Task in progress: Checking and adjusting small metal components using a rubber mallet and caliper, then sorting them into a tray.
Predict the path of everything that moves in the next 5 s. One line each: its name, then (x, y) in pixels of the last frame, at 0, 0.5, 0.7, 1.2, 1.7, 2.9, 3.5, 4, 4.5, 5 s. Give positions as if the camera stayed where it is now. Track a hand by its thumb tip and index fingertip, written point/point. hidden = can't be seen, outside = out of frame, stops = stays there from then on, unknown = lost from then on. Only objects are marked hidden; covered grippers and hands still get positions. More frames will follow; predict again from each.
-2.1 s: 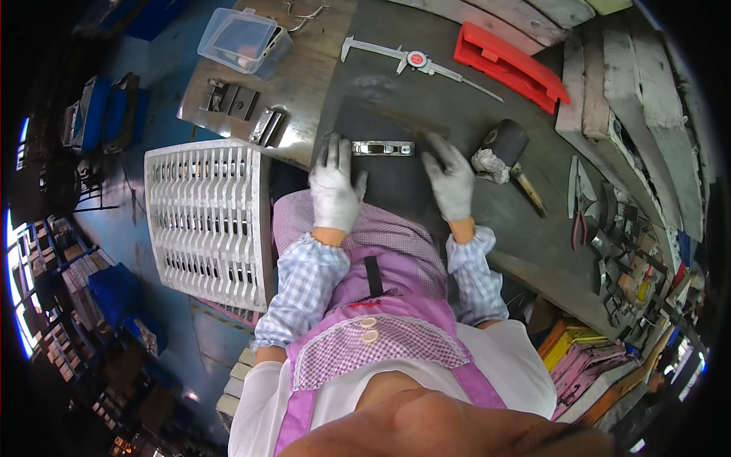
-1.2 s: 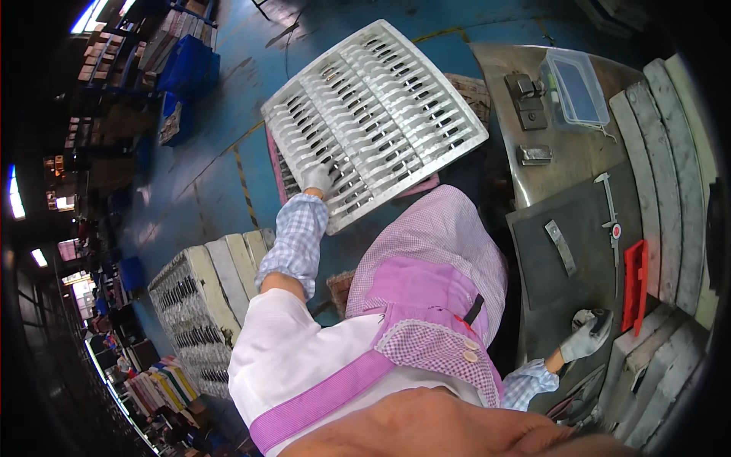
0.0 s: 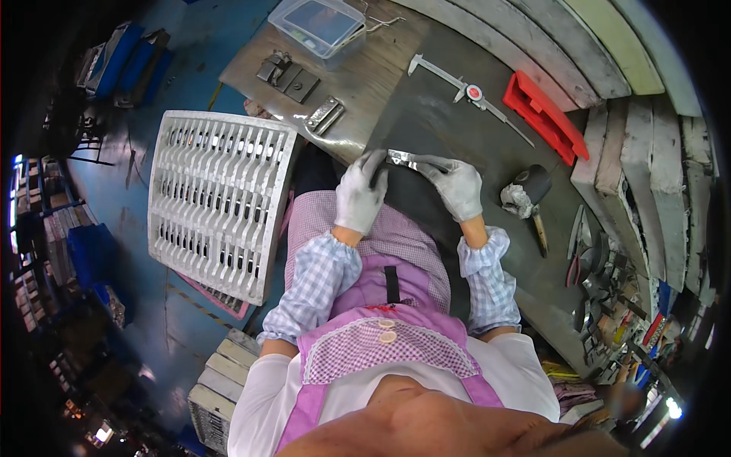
curved chrome handle: (401, 159) (424, 169) (426, 168) (396, 191) (218, 249) hidden hidden hidden hidden hidden
curved chrome handle: hidden hidden hidden hidden hidden (404, 158) (424, 167) (421, 161) (274, 216) (206, 242)
left hand: (385, 174)/(380, 150) (405, 183)/(397, 151) (409, 182)/(399, 149) (400, 205)/(396, 177) (219, 249)/(217, 242) (389, 171)/(387, 149) (406, 183)/(393, 149) (406, 179)/(394, 145) (277, 224)/(280, 214) (209, 245)/(205, 239)
right hand: (420, 165)/(420, 163) (455, 180)/(455, 169) (453, 184)/(453, 174) (405, 195)/(392, 188) (348, 217)/(338, 207) (424, 160)/(421, 157) (453, 178)/(453, 168) (442, 183)/(446, 169) (378, 192)/(366, 178) (374, 200)/(364, 190)

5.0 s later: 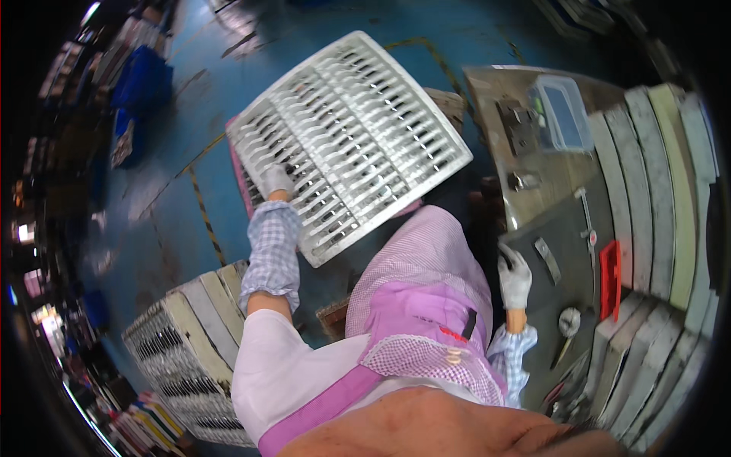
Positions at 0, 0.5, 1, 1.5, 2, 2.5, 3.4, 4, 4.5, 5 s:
curved chrome handle: hidden (455, 233) (538, 246) (545, 262) (524, 261) (282, 168) hidden hidden hidden hidden
curved chrome handle: hidden hidden hidden hidden hidden hidden (478, 255) (539, 247) (545, 263) (540, 260)
left hand: (290, 174)/(289, 166) (446, 240)/(449, 227) (524, 245)/(533, 229) (527, 261)/(542, 238) (519, 271)/(526, 252) (275, 167)/(279, 161) (454, 236)/(456, 231) (529, 249)/(541, 237) (526, 264)/(540, 238) (531, 272)/(537, 249)
right hand: (502, 259)/(500, 246) (486, 253)/(487, 237) (548, 260)/(547, 255) (548, 281)/(554, 274) (522, 269)/(525, 256) (484, 262)/(481, 249) (490, 264)/(496, 247) (550, 257)/(547, 253) (549, 281)/(557, 274) (530, 266)/(533, 252)

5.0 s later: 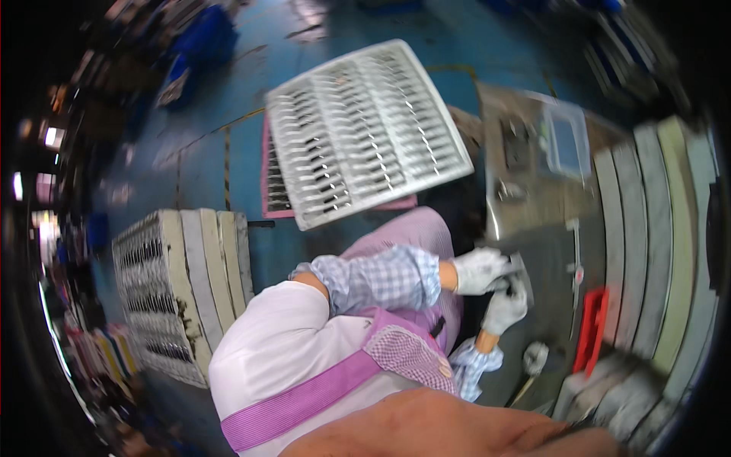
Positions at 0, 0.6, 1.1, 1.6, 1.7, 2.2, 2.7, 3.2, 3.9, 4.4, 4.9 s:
curved chrome handle: (511, 278) (307, 137) hidden hidden hidden hidden hidden hidden hidden hidden hidden
curved chrome handle: hidden hidden hidden (490, 271) (518, 271) (512, 265) (512, 277) (517, 268) (514, 282) (520, 281) (352, 170)
left hand: (497, 285)/(509, 265) (303, 138)/(307, 135) (310, 131)/(307, 130) (468, 255)/(480, 247) (473, 259)/(484, 251) (497, 260)/(512, 249) (490, 277)/(511, 252) (494, 262)/(510, 238) (496, 276)/(515, 256) (498, 274)/(517, 252) (352, 175)/(356, 168)
right hand: (500, 282)/(506, 269) (460, 255)/(459, 242) (462, 255)/(463, 243) (501, 272)/(503, 262) (522, 277)/(520, 270) (522, 275)/(518, 274) (525, 290)/(528, 283) (520, 278)/(519, 273) (516, 305)/(524, 300) (523, 304)/(535, 299) (521, 275)/(537, 269)

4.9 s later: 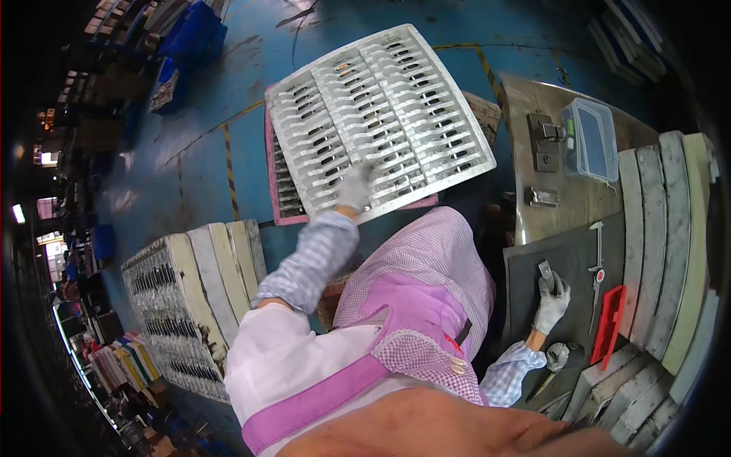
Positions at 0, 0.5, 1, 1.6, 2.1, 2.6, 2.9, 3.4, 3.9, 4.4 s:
curved chrome handle: (371, 168) (305, 119) hidden hidden hidden hidden hidden hidden hidden hidden
curved chrome handle: hidden hidden hidden (437, 198) (539, 266) (538, 281) (537, 282) (537, 279) (298, 121) (307, 109)
left hand: (372, 174)/(375, 166) (300, 120)/(302, 115) (301, 107)/(291, 101) (423, 203)/(424, 192) (516, 247)/(527, 237) (521, 272)/(541, 255) (521, 274)/(542, 253) (524, 284)/(538, 263) (303, 124)/(306, 119) (310, 109)/(314, 102)
right hand: (547, 277)/(562, 271) (543, 296)/(558, 286) (533, 285)/(549, 282) (520, 281)/(535, 269) (546, 279)/(543, 275) (541, 300)/(544, 294) (536, 303)/(543, 300) (532, 292)/(541, 279) (541, 284)/(557, 278) (542, 285)/(558, 283)

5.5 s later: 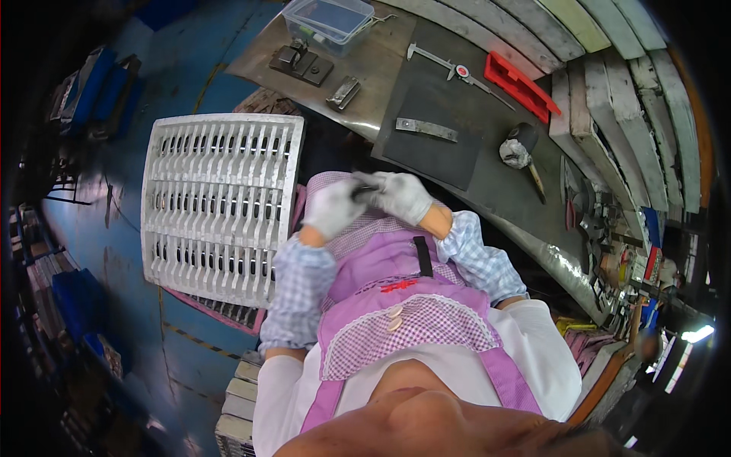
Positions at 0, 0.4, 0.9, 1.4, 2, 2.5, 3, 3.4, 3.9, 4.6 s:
curved chrome handle: (365, 190) (413, 129) (426, 136) (425, 136) (429, 134) (419, 149) (435, 159) (418, 139) (427, 136) (417, 132)
left hand: (353, 199)/(350, 185) (382, 152)/(378, 137) (409, 152)/(399, 121) (410, 152)/(400, 120) (406, 150)/(401, 118) (430, 144)/(414, 141) (432, 156)/(422, 155) (410, 148)/(402, 136) (410, 151)/(401, 122) (404, 150)/(390, 121)
right hand: (368, 191)/(364, 173) (429, 127)/(426, 126) (452, 142)/(451, 134) (449, 146)/(449, 138) (458, 146)/(457, 137) (509, 167)/(516, 162) (524, 178)/(526, 169) (432, 144)/(428, 135) (447, 142)/(444, 135) (443, 144)/(443, 133)

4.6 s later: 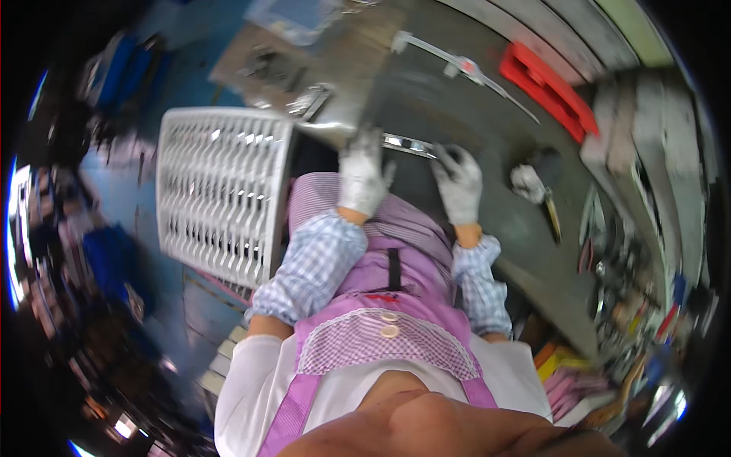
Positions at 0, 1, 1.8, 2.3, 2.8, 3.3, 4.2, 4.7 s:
curved chrome handle: (408, 145) (187, 217) hidden hidden hidden hidden hidden hidden
curved chrome handle: hidden hidden (313, 196) (405, 144) (426, 153) (428, 153) (395, 156) (182, 214)
left hand: (392, 163)/(376, 130) (186, 219)/(184, 215) (304, 201)/(304, 189) (375, 167)/(373, 148) (403, 169)/(395, 135) (402, 169)/(393, 135) (386, 182)/(380, 148) (184, 215)/(185, 210)
right hand: (437, 163)/(439, 149) (456, 157)/(456, 131) (351, 203)/(350, 178) (419, 150)/(421, 146) (458, 166)/(457, 156) (460, 168)/(462, 157) (397, 173)/(388, 158) (461, 114)/(468, 108)

